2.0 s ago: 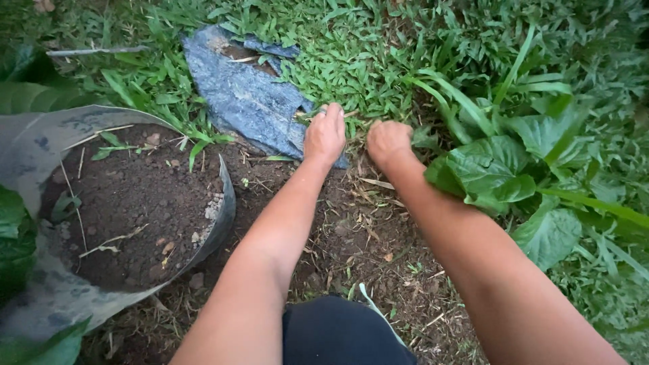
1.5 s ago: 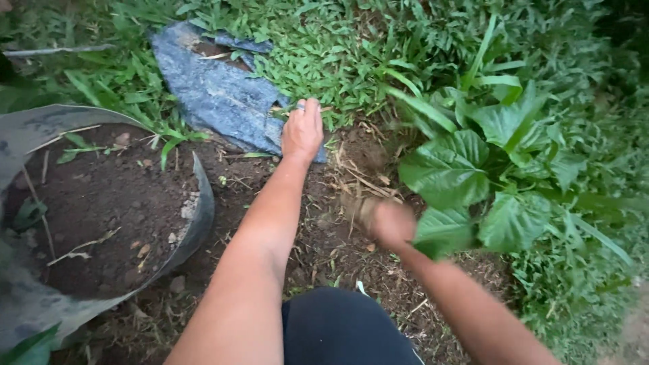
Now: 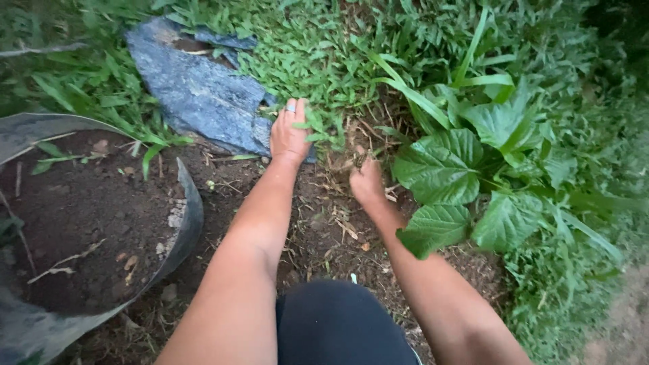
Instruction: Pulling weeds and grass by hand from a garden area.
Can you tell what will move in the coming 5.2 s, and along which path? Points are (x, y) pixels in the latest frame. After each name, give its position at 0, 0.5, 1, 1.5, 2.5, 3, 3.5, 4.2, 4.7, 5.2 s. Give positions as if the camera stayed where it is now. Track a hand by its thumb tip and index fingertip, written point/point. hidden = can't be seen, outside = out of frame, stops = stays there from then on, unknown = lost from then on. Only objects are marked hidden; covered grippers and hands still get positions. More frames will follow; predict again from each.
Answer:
clump of weeds and dry grass: (359, 160) (503, 111) (370, 167) (377, 171) (387, 176) (313, 257) (351, 189) (384, 129) (362, 207) (337, 229)
left hand: (309, 115)/(305, 105) (310, 110)/(305, 104) (312, 108)/(308, 101) (314, 108)/(309, 99) (309, 110)/(306, 105) (337, 146)/(346, 126) (335, 144)/(342, 129) (339, 147)/(346, 130) (334, 145)/(341, 129) (334, 141)/(341, 126)
right hand: (355, 166)/(355, 150) (471, 111)/(460, 124) (436, 145)/(434, 140) (408, 168)/(413, 164) (422, 179)/(430, 177) (350, 246)/(353, 242) (399, 125)/(403, 102) (409, 130)/(412, 131) (383, 216)/(384, 215) (362, 239)/(356, 215)

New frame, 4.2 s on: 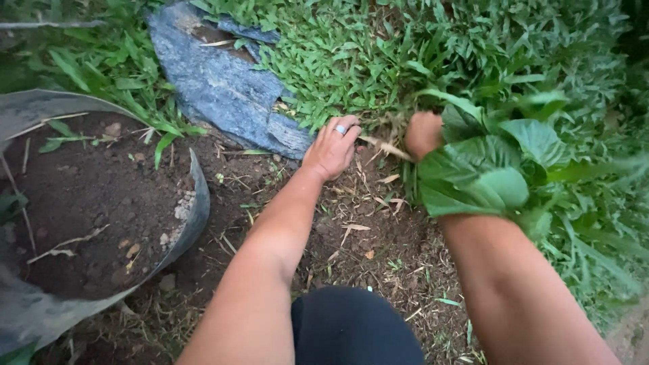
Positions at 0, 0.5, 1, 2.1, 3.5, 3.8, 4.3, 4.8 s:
clump of weeds and dry grass: (398, 130) (374, 205) (352, 225) (334, 206) (417, 286) (474, 300) outside outside
left hand: (350, 145)/(358, 129) (345, 142)/(354, 127) (345, 138)/(354, 124) (336, 139)/(348, 117) (368, 237)/(378, 223) (375, 261)/(372, 249) (381, 232)/(364, 208) (376, 277)/(348, 256)
right hand: (418, 133)/(421, 134) (388, 216)/(388, 215) (366, 237)/(361, 213) (345, 226)/(328, 190) (379, 257)/(384, 231) (414, 265)/(426, 252) (434, 279)/(463, 244) (409, 294)/(420, 259)

